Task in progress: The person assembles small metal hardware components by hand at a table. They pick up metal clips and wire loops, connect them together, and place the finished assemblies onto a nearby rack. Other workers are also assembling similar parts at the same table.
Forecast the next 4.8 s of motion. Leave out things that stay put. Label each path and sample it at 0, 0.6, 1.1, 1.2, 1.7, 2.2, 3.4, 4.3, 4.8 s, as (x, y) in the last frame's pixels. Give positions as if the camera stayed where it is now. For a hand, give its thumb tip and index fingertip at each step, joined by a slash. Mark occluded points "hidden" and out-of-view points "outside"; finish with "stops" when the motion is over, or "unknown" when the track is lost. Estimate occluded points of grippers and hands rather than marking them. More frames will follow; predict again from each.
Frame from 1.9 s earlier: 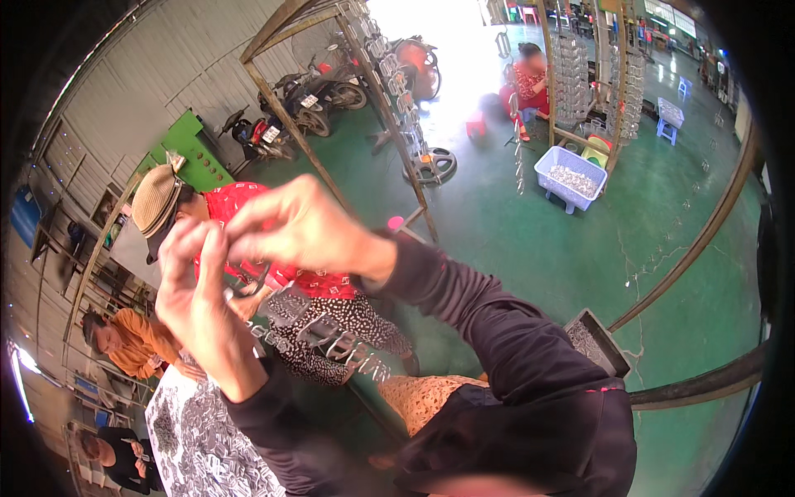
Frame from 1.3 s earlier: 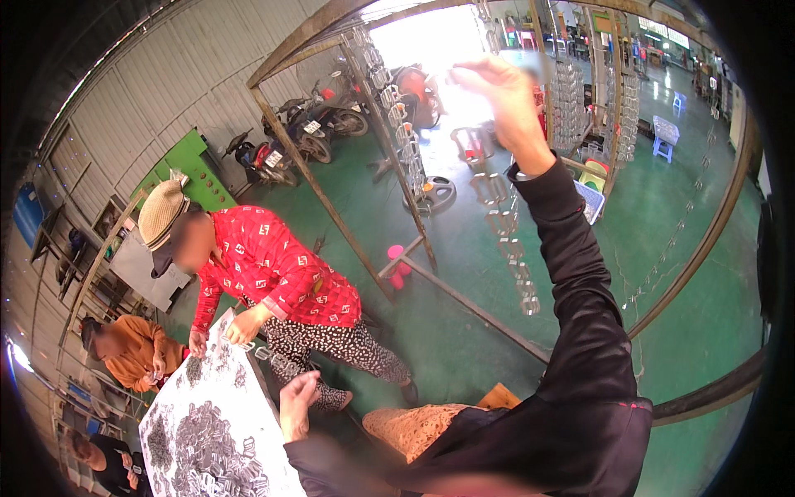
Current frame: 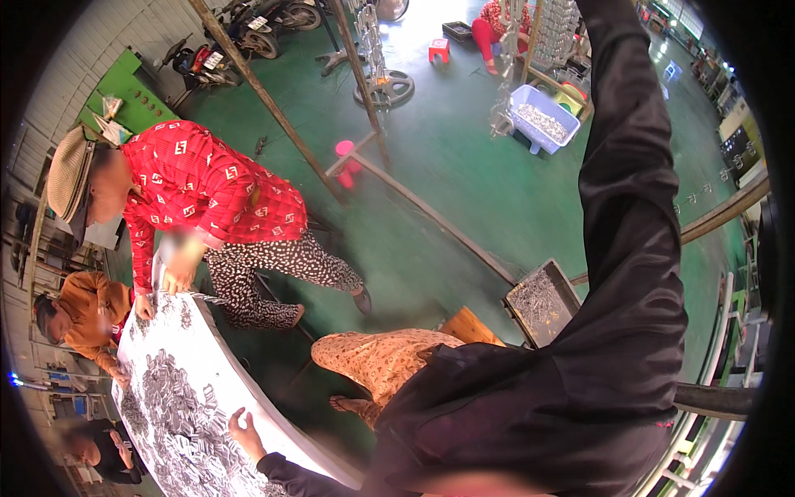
long chain of linked metal buckles: (509, 56) (507, 58) (521, 75) (518, 72) (505, 35) hidden hidden hidden hidden
chain of metal buckles and wire links: hidden hidden hidden hidden hidden (308, 417) (296, 430) (282, 422) (293, 419)
left hand: (249, 416)/(242, 411) (202, 407)/(203, 405) (210, 396)/(208, 391) (211, 398)/(208, 393) (297, 382)/(295, 380) (306, 416)/(299, 419) (293, 427)/(291, 425) (281, 422)/(284, 422) (290, 420)/(287, 420)

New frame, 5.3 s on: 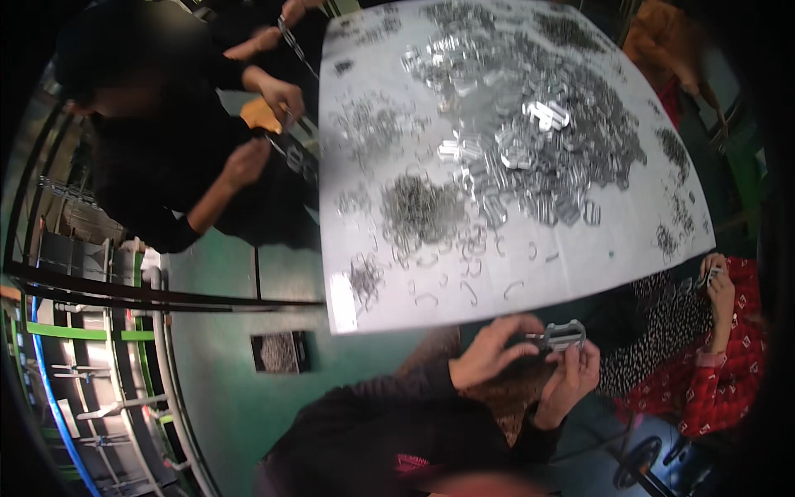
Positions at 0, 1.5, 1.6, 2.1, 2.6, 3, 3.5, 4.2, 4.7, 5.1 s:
chain of metal buckles and wire links: (555, 338) (569, 368) (567, 365) (557, 361) (545, 361) (540, 349) (540, 350) (543, 345) (541, 341) (547, 353)
flat slotted metal buckle: (565, 334) (575, 367) (573, 363) (564, 353) hidden hidden hidden hidden hidden hidden
flat slotted metal buckle: hidden hidden hidden hidden hidden (575, 203) (557, 330) (555, 341) (547, 335) (551, 348)
left hand: (531, 349)/(533, 325) (480, 174)/(481, 167) (514, 218)/(510, 215) (557, 357)/(562, 351) (535, 352)/(539, 351) (527, 345)/(532, 342) (542, 350)/(545, 343) (516, 351)/(521, 326) (449, 269)/(449, 263) (541, 353)/(543, 346)
right hand: (572, 346)/(579, 339) (584, 378)/(588, 373) (581, 376)/(586, 368) (563, 365)/(570, 353) (580, 230)/(578, 221) (563, 210)/(573, 200) (566, 339)/(574, 331) (566, 353)/(576, 345) (558, 348)/(566, 342) (548, 359)/(556, 354)

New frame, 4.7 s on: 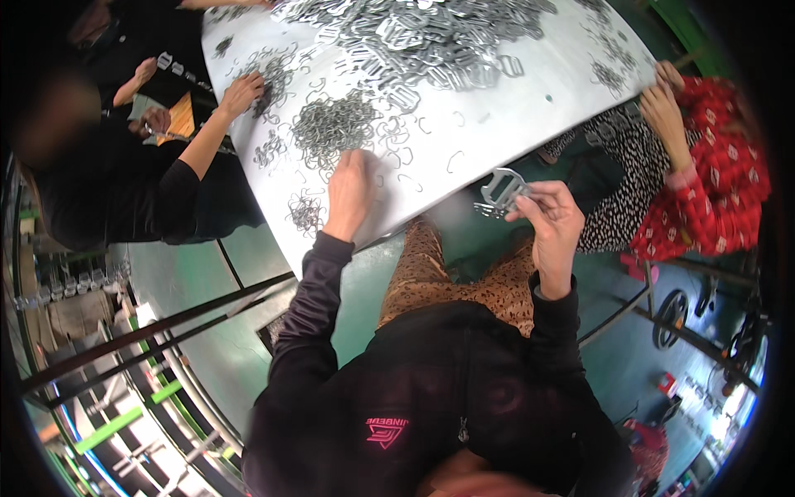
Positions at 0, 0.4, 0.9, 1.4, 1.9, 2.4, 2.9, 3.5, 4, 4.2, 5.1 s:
chain of metal buckles and wire links: (499, 195) (510, 205) (503, 209) (490, 213) (515, 203) (489, 199) (488, 188) (507, 220) (506, 220) (510, 217) (513, 211)
flat slotted metal buckle: hidden hidden hidden (492, 85) (527, 183) (499, 187) (500, 182) (514, 211) (510, 210) hidden hidden
left hand: (378, 166)/(376, 162) (503, 206)/(502, 198) (489, 209)/(488, 205) (487, 212)/(492, 201) (505, 209)/(505, 201) (478, 213)/(476, 206) (347, 174)/(345, 163) (315, 118)/(314, 103) (505, 217)/(505, 208) (508, 212)/(507, 205) (506, 224)/(505, 213)
right hand: (521, 197)/(527, 188) (516, 213)/(522, 205) (532, 121)/(513, 95) (506, 93)/(500, 85) (537, 200)/(540, 187) (508, 201)/(515, 178) (512, 196)/(517, 175) (527, 223)/(532, 203) (519, 218)/(517, 210) (518, 217)/(518, 206) (503, 96)/(510, 85)

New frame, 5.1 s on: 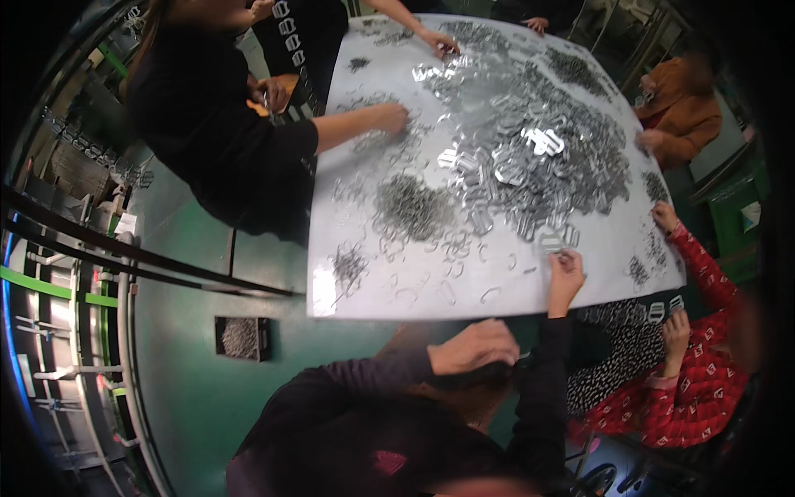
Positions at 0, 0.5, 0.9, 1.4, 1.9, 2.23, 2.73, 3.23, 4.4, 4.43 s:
flat slotted metal buckle: (550, 242) (540, 345) (546, 343) (538, 347) (541, 357) (525, 361) hidden hidden hidden hidden
left hand: (510, 364)/(514, 356) (516, 368)/(519, 358) (516, 366)/(518, 355) (384, 220)/(376, 216) (421, 206)/(419, 203) (526, 334)/(525, 332) (528, 360)/(530, 359) (512, 372)/(514, 368) (423, 263)/(425, 249) (396, 234)/(400, 229)
right hand: (553, 257)/(562, 251) (545, 360)/(557, 351) (547, 358)/(558, 347) (545, 359)/(554, 348) (548, 372)/(557, 363) (531, 373)/(536, 365) (525, 375)/(534, 364) (527, 238)/(518, 219) (552, 364)/(563, 354) (552, 365)/(563, 355)

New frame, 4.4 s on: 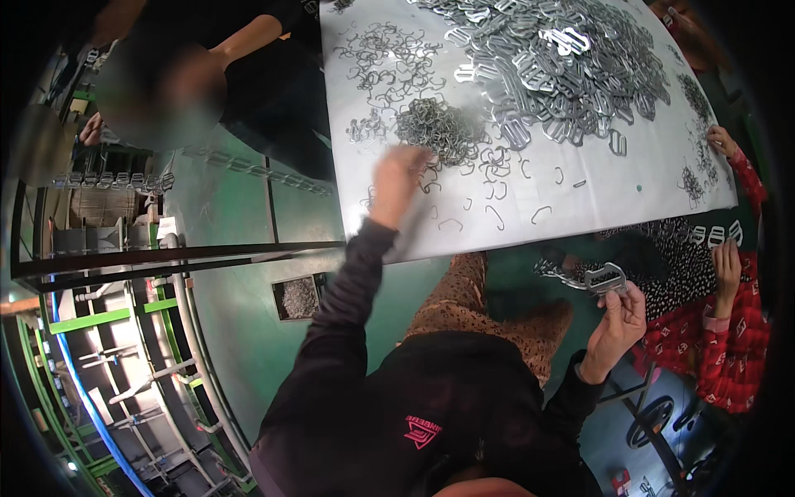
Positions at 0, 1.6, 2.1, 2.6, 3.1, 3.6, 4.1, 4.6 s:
chain of metal buckles and wire links: (581, 276) hidden (582, 272) (582, 255) (569, 259) (574, 267) (571, 283) (576, 289)
flat slotted metal buckle: hidden (570, 131) (602, 192) (596, 240) (595, 262) (601, 266) (582, 280) (595, 293)
left hand: (425, 159)/(428, 153) (570, 299)/(573, 293) (568, 271)/(571, 267) (576, 264)/(578, 254) (399, 147)/(398, 141) (402, 116)/(401, 111) (576, 258)/(580, 255) (439, 138)/(432, 100)
right hand: (612, 292)/(623, 280) (585, 167)/(573, 152) (605, 204)/(611, 183) (601, 258)/(617, 236) (603, 277)/(614, 258) (612, 276)/(619, 257) (585, 286)/(592, 274) (602, 307)/(614, 295)

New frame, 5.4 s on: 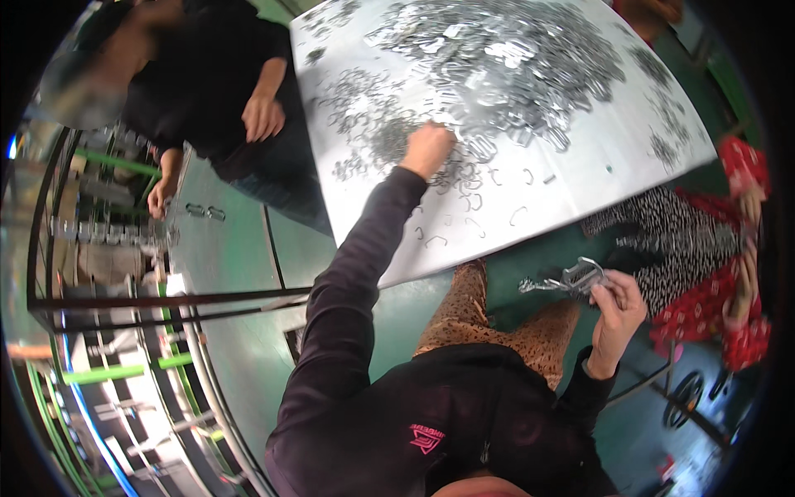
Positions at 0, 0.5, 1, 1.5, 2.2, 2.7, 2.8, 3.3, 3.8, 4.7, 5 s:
chain of metal buckles and wire links: (565, 280) (559, 277) (561, 275) (579, 278) (556, 257) (582, 259) (578, 261) (558, 267) (558, 273) (580, 268) (612, 267)
flat slotted metal buckle: hidden hidden hidden hidden (577, 186) (592, 251) (587, 255) (579, 273) (572, 268) hidden hidden
left hand: (451, 144)/(451, 142) (449, 146)/(451, 138) (572, 255)/(573, 248) (573, 281)/(576, 276) (554, 253)/(560, 249) (575, 278)/(571, 267) (570, 281)/(564, 262) (439, 143)/(426, 143) (421, 131)/(417, 130) (589, 252)/(591, 245) (618, 263)/(623, 259)
right hand: (597, 285)/(607, 272) (590, 282)/(599, 269) (586, 274)/(591, 262) (617, 225)/(607, 219) (582, 195)/(584, 188) (595, 271)/(606, 260) (592, 270)/(603, 262) (583, 285)/(591, 275) (581, 278)/(588, 269) (592, 268)/(605, 248) (621, 269)/(642, 252)

